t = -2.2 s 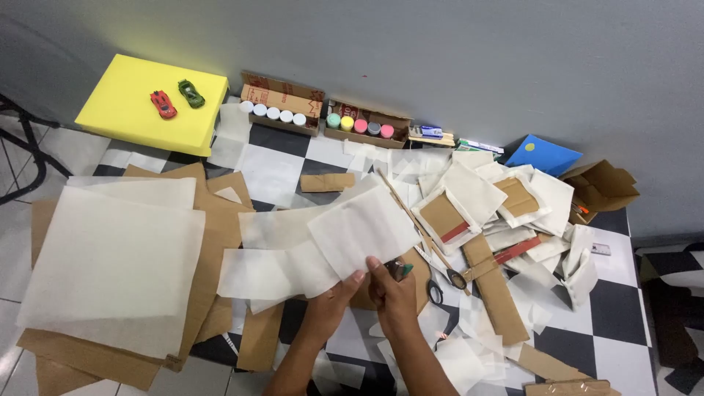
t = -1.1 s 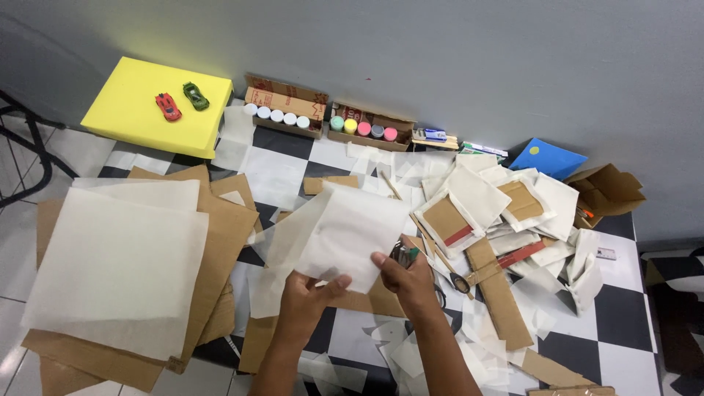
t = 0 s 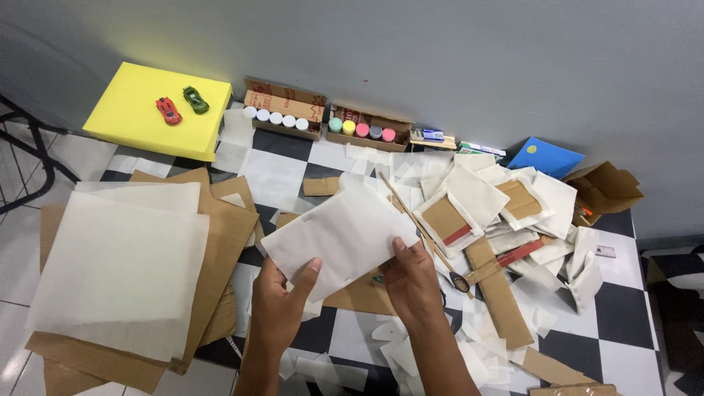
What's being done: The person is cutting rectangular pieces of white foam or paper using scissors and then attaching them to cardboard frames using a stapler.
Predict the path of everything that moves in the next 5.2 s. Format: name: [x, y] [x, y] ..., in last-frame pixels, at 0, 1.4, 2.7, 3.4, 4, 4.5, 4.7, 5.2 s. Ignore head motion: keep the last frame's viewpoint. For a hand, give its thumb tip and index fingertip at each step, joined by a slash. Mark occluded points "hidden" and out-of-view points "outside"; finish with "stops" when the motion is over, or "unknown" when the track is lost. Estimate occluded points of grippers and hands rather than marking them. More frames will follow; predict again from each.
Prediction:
cardboard frame with white sheet attached: [339, 236] [271, 221] [281, 222] [281, 229] [289, 231] [303, 233] [306, 235] [322, 233]
black-handled scissors: [451, 277] [451, 277] [451, 277] [435, 278] [444, 279] [376, 307] [366, 294] [380, 289]
left hand: [316, 268]/[304, 254] [260, 254]/[246, 228] [257, 251]/[248, 237] [283, 260]/[279, 250] [304, 258]/[295, 249] [318, 262]/[309, 248] [325, 264]/[313, 246] [345, 264]/[330, 244]
right hand: [398, 242]/[388, 239] [475, 206]/[457, 186] [467, 218]/[444, 210] [442, 282]/[450, 272] [439, 295]/[453, 278] [382, 342]/[371, 313] [370, 321]/[354, 298] [376, 313]/[365, 285]

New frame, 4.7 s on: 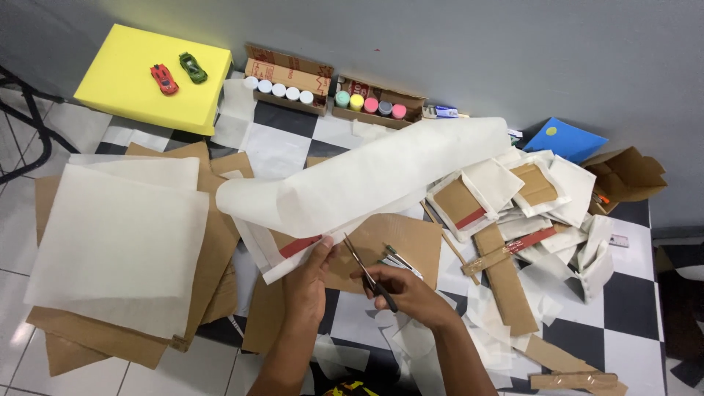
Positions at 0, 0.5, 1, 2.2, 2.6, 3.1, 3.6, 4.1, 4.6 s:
cardboard frame with white sheet attached: [308, 215] [325, 213] [347, 210] [366, 213] [359, 214] [350, 212] stops
black-handled scissors: [371, 278] [383, 274] [398, 276] [413, 278] [407, 277] [400, 273] [400, 272] stops
left hand: [328, 245]/[315, 226] [348, 246]/[333, 224] [361, 247]/[358, 234] [382, 249]/[381, 237] [381, 251]/[370, 227] [375, 250]/[359, 227] stops
right hand: [373, 304]/[357, 279] [380, 296]/[369, 267] [389, 297]/[379, 273] [405, 299]/[395, 277] [403, 297]/[387, 276] [397, 292]/[382, 274] [399, 292]/[382, 272] [398, 289]/[379, 271] [392, 286]/[381, 270]

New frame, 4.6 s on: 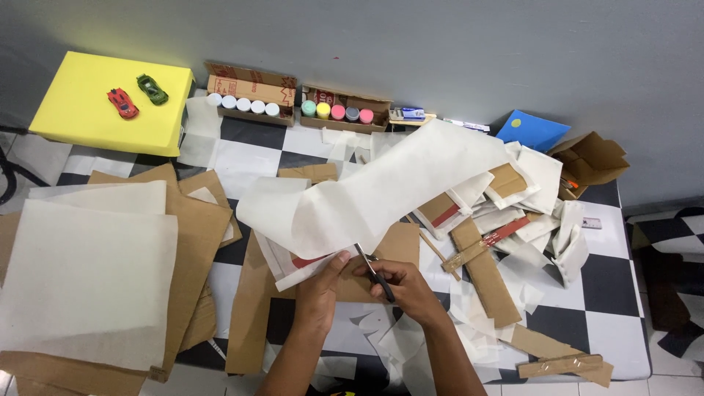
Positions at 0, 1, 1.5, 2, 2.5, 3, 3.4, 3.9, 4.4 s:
cardboard frame with white sheet attached: [319, 225] [306, 241] [294, 238] [309, 242] [304, 241] [309, 241] [295, 237] stops
black-handled scissors: [373, 272] [371, 215] [358, 224] [328, 225] [318, 261] [343, 168] [348, 187] [363, 283] [363, 275]
left hand: [344, 260]/[332, 239] [345, 280]/[323, 247] [329, 273]/[311, 244] [345, 287]/[347, 284] [324, 275]/[327, 271] [323, 282]/[324, 267] [310, 272]/[312, 259] [307, 266]/[288, 239] [315, 270]/[297, 246]
right hand: [367, 291]/[358, 275] [368, 240]/[359, 226] [362, 260]/[359, 226] [345, 233]/[331, 204] [327, 257]/[327, 237] [342, 186]/[346, 163] [335, 224]/[347, 187] [366, 327]/[366, 310] [365, 308]/[355, 293]

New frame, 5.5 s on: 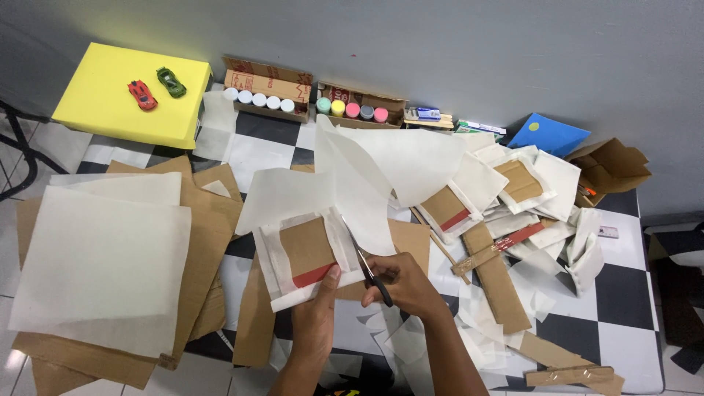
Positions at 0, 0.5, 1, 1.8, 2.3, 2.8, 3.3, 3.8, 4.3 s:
cardboard frame with white sheet attached: [308, 236] [308, 238] [309, 239] [312, 243] [318, 253] [325, 249] [315, 243] stops
black-handled scissors: [368, 271] [375, 274] [373, 269] [379, 267] [415, 228] [385, 171] [415, 192] [394, 265] [415, 284]
left hand: [336, 277]/[315, 252] [334, 277]/[315, 253] [336, 279]/[316, 257] [339, 283]/[317, 259] [343, 294]/[332, 276] [335, 298]/[342, 286] [323, 287]/[323, 261] [325, 284]/[322, 262] [325, 282]/[310, 256]
right hand: [358, 304]/[368, 287] [362, 302]/[366, 280] [358, 295]/[365, 279] [366, 297]/[368, 275] [367, 247]/[404, 193] [362, 187]/[375, 155] [386, 218]/[393, 180] [373, 288]/[373, 247] [396, 304]/[397, 263]

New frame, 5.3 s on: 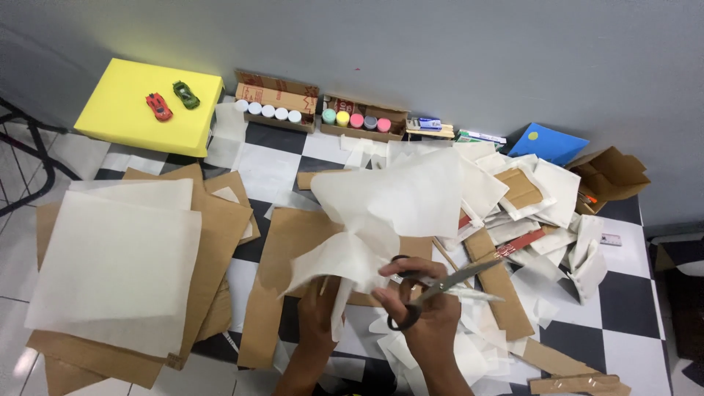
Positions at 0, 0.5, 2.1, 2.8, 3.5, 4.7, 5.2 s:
cardboard frame with white sheet attached: [347, 255] [339, 256] [342, 269] [345, 269] [336, 247] [345, 242] [340, 233]
black-handled scissors: [431, 289] [406, 286] [412, 268] [411, 247] [366, 351] [364, 329] [359, 299]
left hand: [340, 304]/[340, 271] [337, 288]/[326, 263] outside [350, 318]/[344, 294] [313, 258]/[319, 245] [320, 263]/[332, 250] [326, 256]/[334, 241]
right hand: [375, 296]/[401, 266] [362, 297]/[380, 262] [379, 272]/[395, 254] [381, 266]/[396, 233] outside/[367, 376] [354, 362]/[357, 350] [347, 323]/[352, 314]

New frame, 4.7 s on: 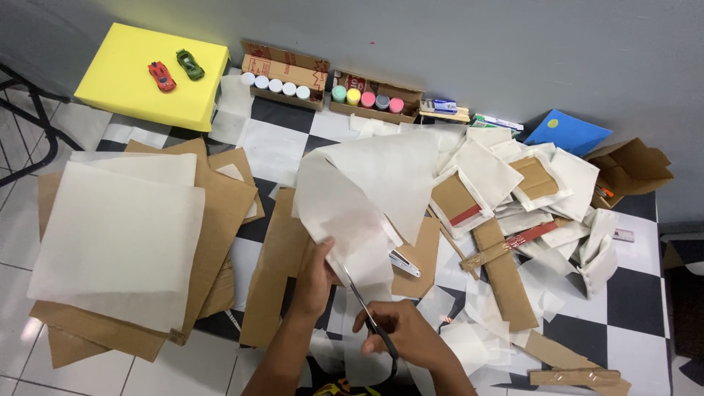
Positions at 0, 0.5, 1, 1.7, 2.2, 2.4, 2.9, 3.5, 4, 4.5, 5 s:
cardboard frame with white sheet attached: [352, 225] [348, 216] [347, 217] [352, 219] [353, 221] [357, 223] [358, 225] [359, 229] [358, 236] [359, 241] [352, 245]
black-handled scissors: [368, 315] [365, 284] [364, 284] [361, 287] [361, 287] [361, 285] [361, 284] [360, 286] [356, 283] [362, 284] [383, 280]
left hand: [326, 246]/[339, 233] [332, 239]/[341, 224] [328, 246]/[340, 229] [331, 255]/[346, 245] [334, 265]/[349, 248] [338, 271]/[353, 253] [340, 273]/[353, 257] [336, 259]/[328, 283] [336, 264]/[328, 283] [334, 268]/[327, 271] [324, 270]/[320, 255]
right hand: [358, 347]/[360, 334] [351, 308]/[356, 298] [348, 310]/[360, 298] [345, 317]/[354, 305] [343, 316]/[354, 304] [344, 316]/[354, 301] [342, 315]/[353, 300] [342, 319]/[358, 303] [340, 319]/[356, 301] [345, 317]/[353, 305] [360, 306]/[372, 300]

